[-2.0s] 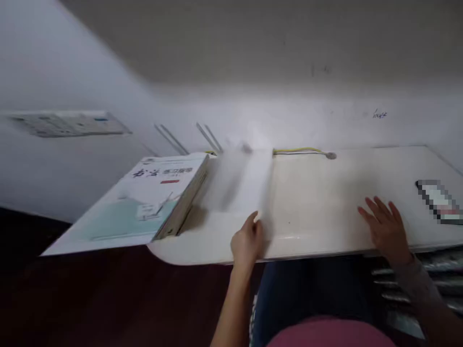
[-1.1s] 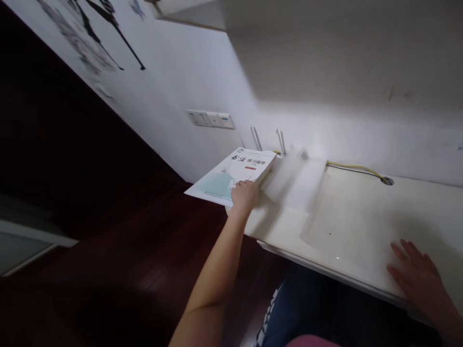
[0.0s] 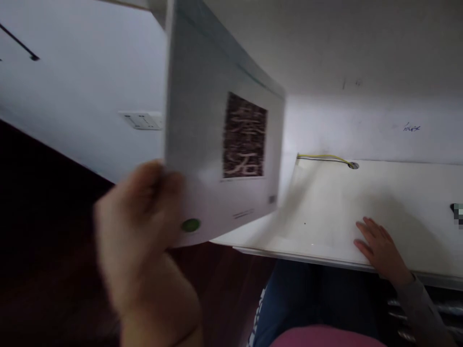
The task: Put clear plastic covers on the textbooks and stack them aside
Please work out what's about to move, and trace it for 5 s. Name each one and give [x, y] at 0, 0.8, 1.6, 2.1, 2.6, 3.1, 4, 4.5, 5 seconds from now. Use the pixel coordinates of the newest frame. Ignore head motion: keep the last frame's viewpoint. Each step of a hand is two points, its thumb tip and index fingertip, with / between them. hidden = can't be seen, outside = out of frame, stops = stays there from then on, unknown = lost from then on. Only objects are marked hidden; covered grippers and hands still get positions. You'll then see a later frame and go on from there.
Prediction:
white and teal calligraphy textbook: [226, 130] [316, 205] [306, 208] [308, 205] [306, 206] [305, 203] [319, 209] stops
left hand: [206, 182]/[205, 182] [285, 207]/[288, 201] [257, 218]/[264, 206] [303, 231]/[293, 215] [292, 228]/[277, 214] [299, 233]/[304, 211] [356, 245]/[368, 234] [356, 244]/[368, 234] [364, 244]/[374, 233]
right hand: [358, 241]/[357, 225] [371, 239]/[369, 225] [372, 239]/[370, 226] [321, 242]/[319, 227] [321, 244]/[320, 228] [323, 239]/[320, 228] [375, 252]/[377, 230] [378, 250]/[382, 228] [383, 248]/[385, 225]

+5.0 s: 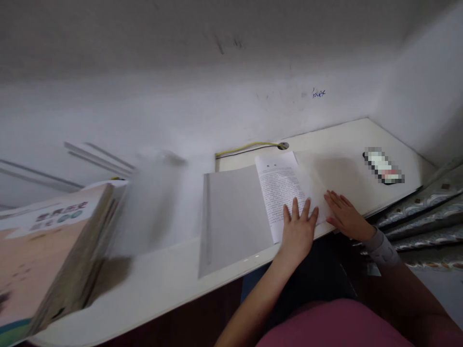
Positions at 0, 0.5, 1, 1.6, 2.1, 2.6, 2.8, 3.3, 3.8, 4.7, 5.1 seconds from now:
white and teal calligraphy textbook: [262, 208] [263, 210] [266, 208] [265, 209] [268, 206] [267, 206] [269, 206] [271, 206] [273, 207] [276, 206] [279, 209]
left hand: [311, 223]/[317, 208] [311, 227]/[318, 212] [323, 228]/[321, 210] [315, 219]/[308, 200] [325, 217]/[317, 197] [276, 218]/[270, 199] [281, 220]/[272, 201] [282, 220]/[274, 202] [283, 219]/[273, 202] [195, 229]/[196, 232] [194, 231]/[194, 235]

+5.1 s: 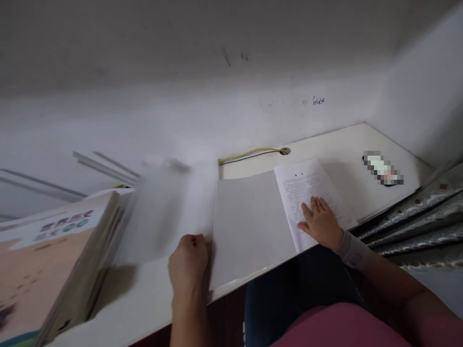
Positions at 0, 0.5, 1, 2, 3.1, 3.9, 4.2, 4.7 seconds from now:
white and teal calligraphy textbook: [283, 212] [282, 210] [284, 208] [291, 207] [301, 194] [303, 192] [303, 191] [310, 191]
clear plastic book cover: [281, 213] [280, 211] [281, 210] [280, 214] [261, 213] stops
left hand: [200, 236]/[200, 240] [201, 236]/[202, 239] [200, 236]/[200, 241] [216, 225]/[214, 230] [265, 226]/[262, 209] [291, 231]/[278, 212] [295, 230]/[283, 212] [311, 214]/[310, 225]
right hand: [299, 223]/[303, 202] [297, 219]/[301, 201] [296, 224]/[299, 205] [224, 243]/[227, 207] [328, 190]/[323, 181] [330, 190]/[328, 178] [335, 189]/[329, 173] [311, 205]/[302, 187]

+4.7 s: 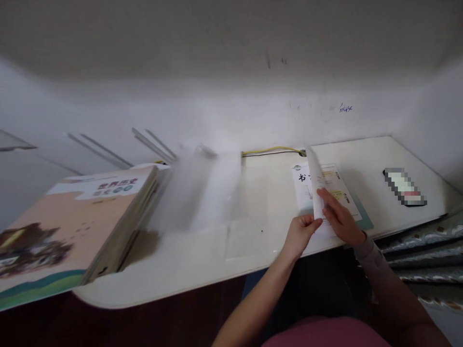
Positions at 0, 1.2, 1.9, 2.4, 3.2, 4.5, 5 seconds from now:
white and teal calligraphy textbook: [326, 196] [315, 198] [314, 199] [310, 200] [310, 200] [309, 196] [307, 196]
clear plastic book cover: [286, 204] [298, 203] [295, 204] [298, 204] stops
left hand: [324, 219]/[321, 230] [259, 237]/[247, 215] [267, 240]/[247, 216] [266, 240]/[254, 217] [269, 240]/[265, 220] [254, 247]/[258, 224] [254, 246]/[257, 223]
right hand: [325, 210]/[319, 191] [281, 224]/[276, 210] [270, 232]/[273, 212] [275, 238]/[267, 223] [270, 225]/[270, 193] [276, 260]/[272, 226] [276, 262]/[269, 235]

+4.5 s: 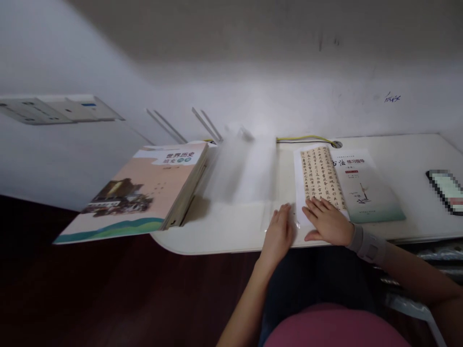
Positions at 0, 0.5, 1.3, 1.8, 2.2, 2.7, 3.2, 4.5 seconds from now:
white and teal calligraphy textbook: [342, 186] [341, 186] [339, 187] [340, 186] [335, 189] [335, 189] [333, 188] [335, 191]
left hand: [287, 225]/[292, 205] [286, 224]/[290, 204] [287, 224]/[289, 205] [291, 221]/[291, 204] [271, 220]/[268, 204] [252, 216]/[253, 205] [254, 220]/[252, 207] [262, 219]/[261, 206]
right hand: [305, 240]/[303, 210] [307, 242]/[300, 217] [312, 247]/[293, 228] [327, 185]/[325, 164] [319, 196]/[315, 176] [319, 197]/[315, 180] [319, 194]/[317, 173] [329, 224]/[314, 210]

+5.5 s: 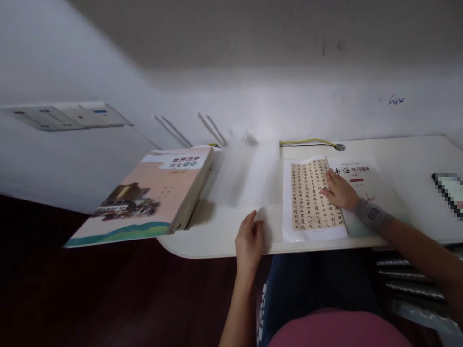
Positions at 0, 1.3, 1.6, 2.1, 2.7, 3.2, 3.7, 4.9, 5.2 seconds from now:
white and teal calligraphy textbook: [338, 198] [336, 197] [335, 197] [332, 195] [326, 198] [332, 198] [368, 192] [336, 198] [337, 201]
clear plastic book cover: [335, 198] [334, 198] [333, 197] [331, 196] [327, 197] [330, 198] [370, 195] [336, 197] [336, 198]
left hand: [258, 225]/[256, 212] [260, 223]/[259, 211] [259, 224]/[257, 211] [257, 225]/[252, 212] [258, 224]/[251, 211] [257, 216]/[247, 203] [342, 197]/[329, 175] [324, 173]/[317, 162] [344, 190]/[333, 176]
right hand: [322, 192]/[324, 170] [331, 229]/[322, 204] [316, 184]/[320, 166] [310, 185]/[315, 170] [309, 245]/[311, 208] [302, 250]/[306, 211] [402, 214]/[387, 204] [364, 167]/[358, 167] [351, 174]/[349, 161]

